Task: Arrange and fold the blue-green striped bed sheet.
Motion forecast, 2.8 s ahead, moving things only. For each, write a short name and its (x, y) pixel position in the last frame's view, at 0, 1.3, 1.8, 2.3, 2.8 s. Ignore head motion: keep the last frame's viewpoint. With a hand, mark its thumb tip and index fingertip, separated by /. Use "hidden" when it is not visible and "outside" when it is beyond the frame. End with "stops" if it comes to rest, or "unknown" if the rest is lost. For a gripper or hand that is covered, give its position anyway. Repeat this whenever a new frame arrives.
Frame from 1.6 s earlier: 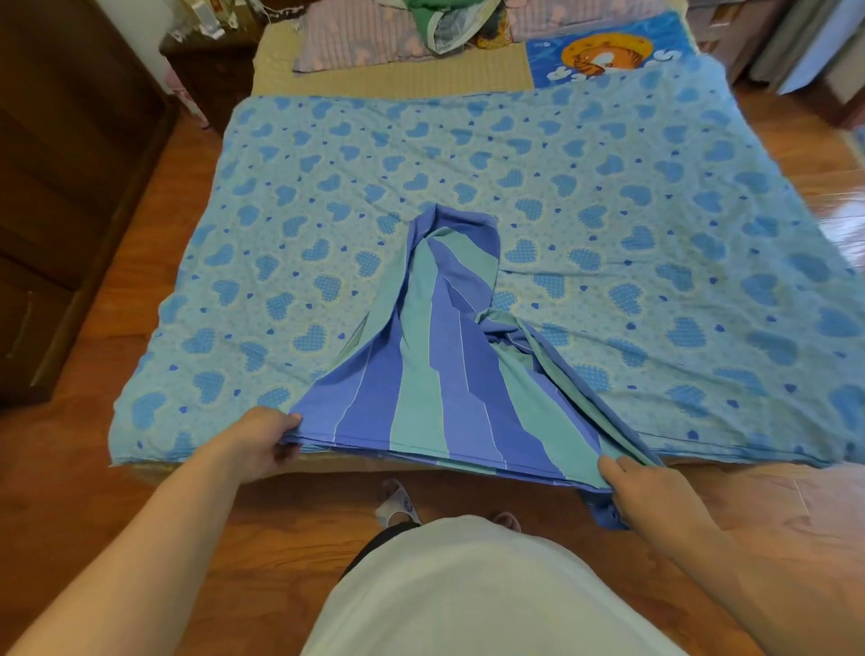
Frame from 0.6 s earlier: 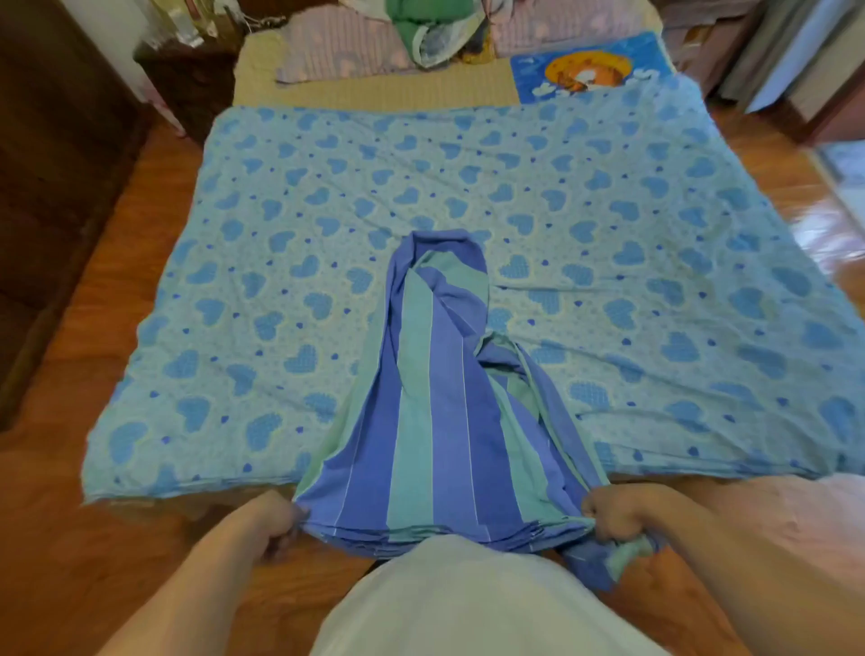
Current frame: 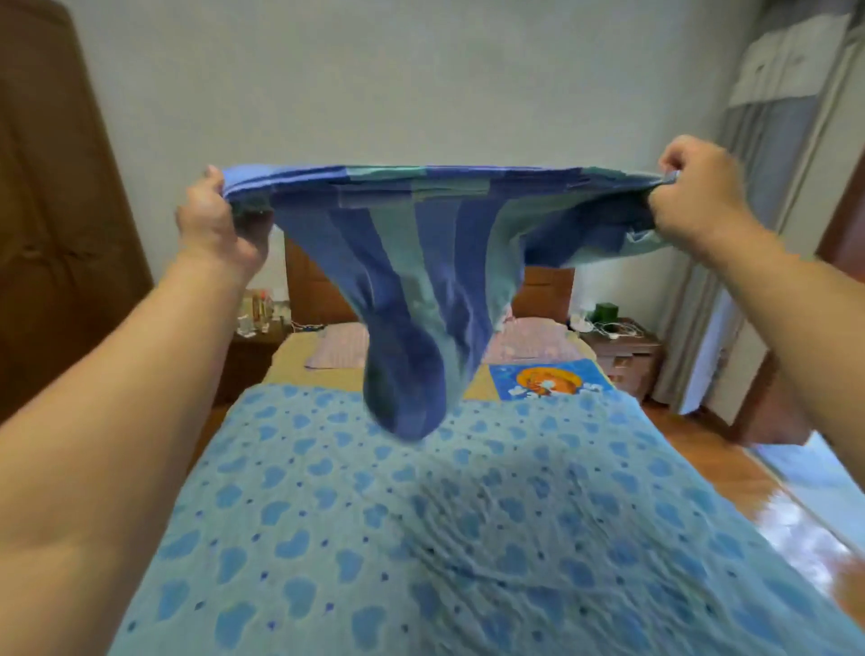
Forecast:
blue-green striped bed sheet: (426, 264) (449, 386) (459, 244) (435, 392) (428, 265)
left hand: (220, 171)/(255, 170) (245, 311)/(261, 297) (239, 168)/(262, 152) (224, 209)/(255, 208) (197, 134)/(239, 124)
right hand: (669, 194)/(657, 183) (650, 342)/(646, 340) (695, 222)/(700, 208) (639, 243)/(639, 239) (640, 171)/(635, 164)

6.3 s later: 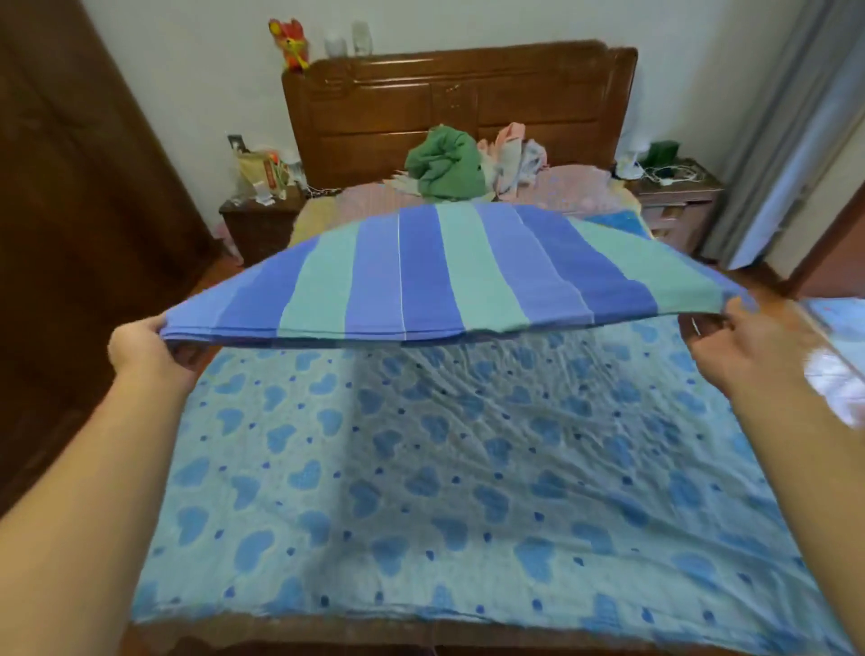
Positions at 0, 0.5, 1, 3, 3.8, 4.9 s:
blue-green striped bed sheet: (446, 277) (445, 382) (445, 474) (456, 484) (475, 432) (512, 398)

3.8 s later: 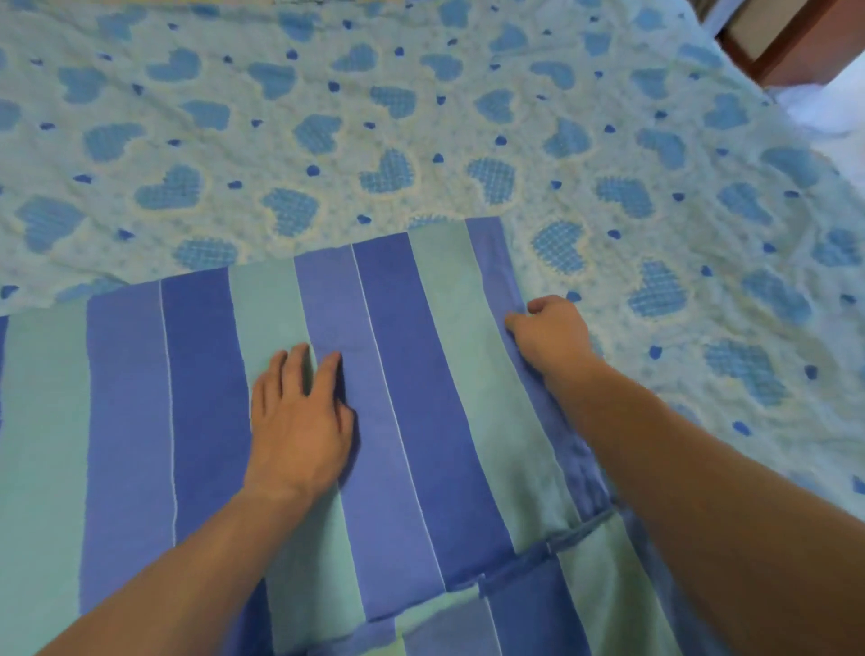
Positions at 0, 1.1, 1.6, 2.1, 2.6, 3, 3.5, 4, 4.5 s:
blue-green striped bed sheet: (345, 467) (426, 360) (450, 409) (469, 470) (477, 559) (466, 584) (429, 559) (446, 541) (460, 534)
left hand: (333, 403)/(326, 356) (468, 208)/(461, 215) (484, 286)/(515, 272) (547, 434)/(584, 420) (541, 472)/(583, 452) (509, 495)/(518, 498) (565, 449)/(585, 454) (522, 355)/(539, 350) (515, 307)/(549, 295)
right hand: (515, 323)/(526, 325) (497, 308)/(494, 289) (555, 466)/(593, 472) (650, 578)/(665, 550) outside/(651, 645) outside (641, 632)/(642, 648) (670, 615)/(703, 645) outside/(704, 648)

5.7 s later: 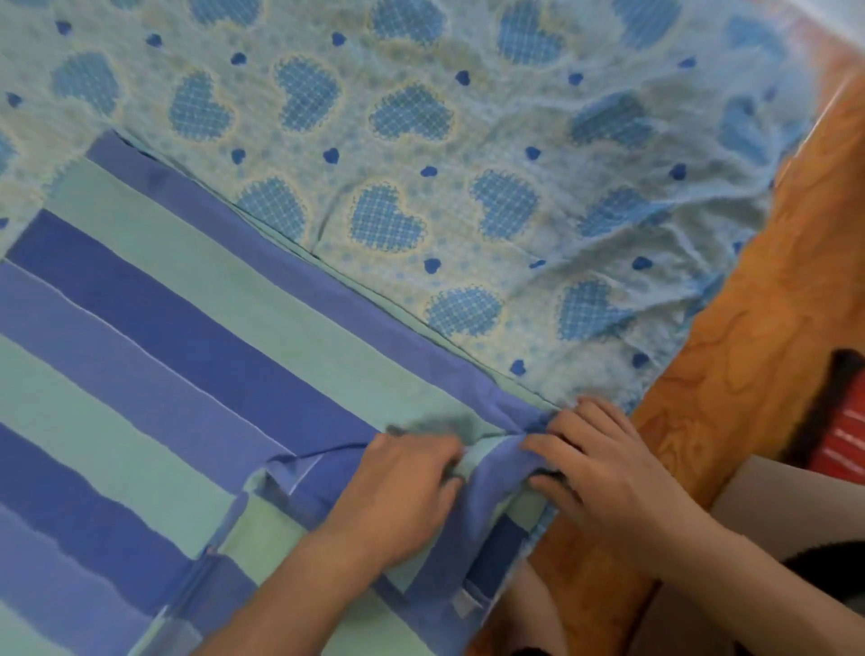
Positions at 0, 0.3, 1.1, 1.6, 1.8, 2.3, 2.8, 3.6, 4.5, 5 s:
blue-green striped bed sheet: (216, 419) (224, 424) (247, 410) (235, 409) (244, 406) (251, 414) (224, 441) (201, 486) (157, 538) (164, 572)
left hand: (461, 478)/(452, 470) (486, 442)/(492, 424) (475, 421)/(494, 412) (519, 447)/(498, 451) (472, 422)/(505, 428) (519, 388)/(521, 378) (482, 520)/(471, 521) (537, 551)/(559, 529) (370, 642)/(351, 550) outside/(288, 607)
right hand: (533, 468)/(535, 449) (552, 448)/(569, 472) (558, 501)/(532, 494) (563, 441)/(558, 438) (550, 448)/(521, 448) (579, 437)/(568, 454) (574, 450)/(570, 461) (509, 520)/(490, 464) (505, 425)/(491, 405) (522, 601)/(509, 589)

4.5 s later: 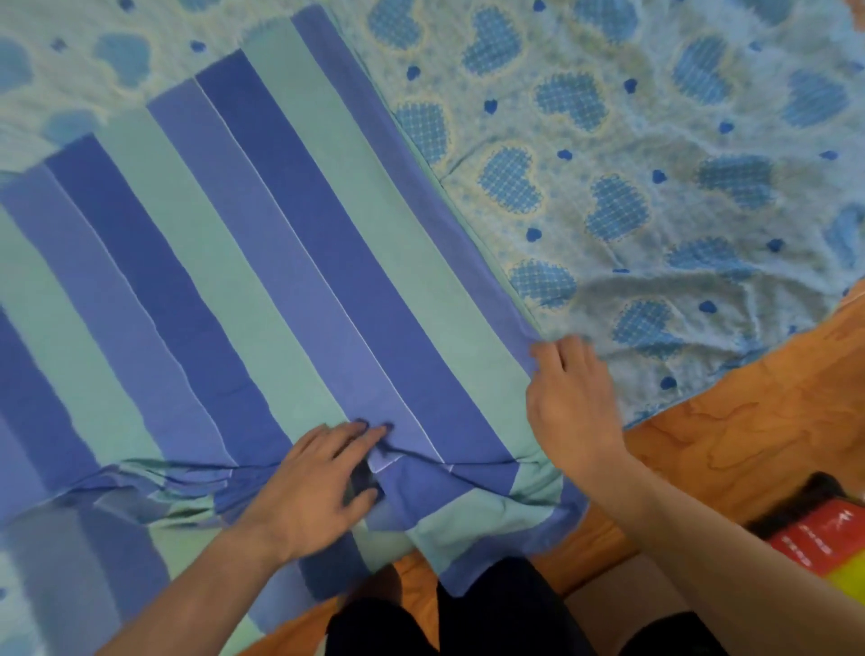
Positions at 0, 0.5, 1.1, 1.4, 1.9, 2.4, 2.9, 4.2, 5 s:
blue-green striped bed sheet: (257, 345) (252, 359) (209, 384) (231, 364) (243, 343) (219, 362) (235, 365) (166, 426) (141, 347)
left hand: (377, 490)/(384, 423) (305, 534)/(315, 445) (262, 472)/(260, 417) (261, 476)/(255, 424) (263, 467)/(255, 437) (254, 464)/(252, 440) (348, 429)/(347, 382) outside outside
right hand: (544, 382)/(540, 363) (500, 514)/(486, 507) (501, 414)/(508, 396) (532, 478)/(535, 484) (468, 537)/(464, 520) (490, 345)/(476, 339) (486, 324)/(490, 324) (560, 423)/(534, 410) (476, 320)/(470, 307)

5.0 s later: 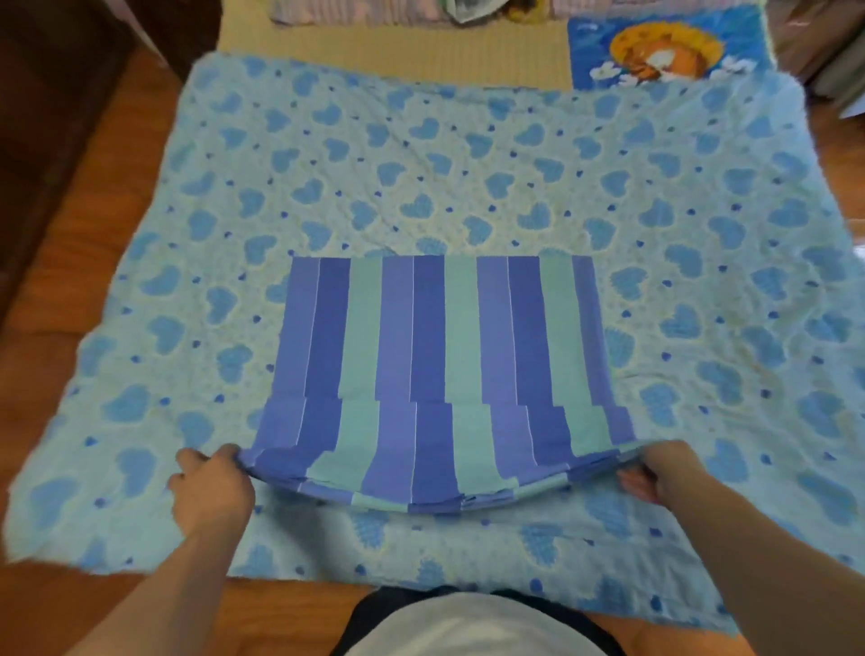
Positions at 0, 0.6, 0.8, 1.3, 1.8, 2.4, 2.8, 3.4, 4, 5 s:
blue-green striped bed sheet: (435, 379) (438, 358) (436, 350) (438, 336) (435, 359) (435, 359) (435, 359) (433, 362) (383, 338) (361, 360)
left hand: (224, 478)/(236, 460) (306, 276)/(302, 266) (301, 267)/(291, 257) (286, 259)/(297, 259) (437, 303)/(437, 279) (402, 379)/(396, 355) (329, 414)/(316, 392) (446, 481)/(453, 439) (283, 364)/(310, 363) (282, 416)/(267, 415)
right hand: (628, 474)/(631, 465) (577, 291)/(577, 278) (581, 286)/(585, 275) (590, 270)/(589, 264) (448, 303)/(453, 279) (514, 322)/(530, 306) (528, 434)/(538, 413) (596, 434)/(589, 429) (306, 392)/(296, 375) (411, 403)/(426, 406)

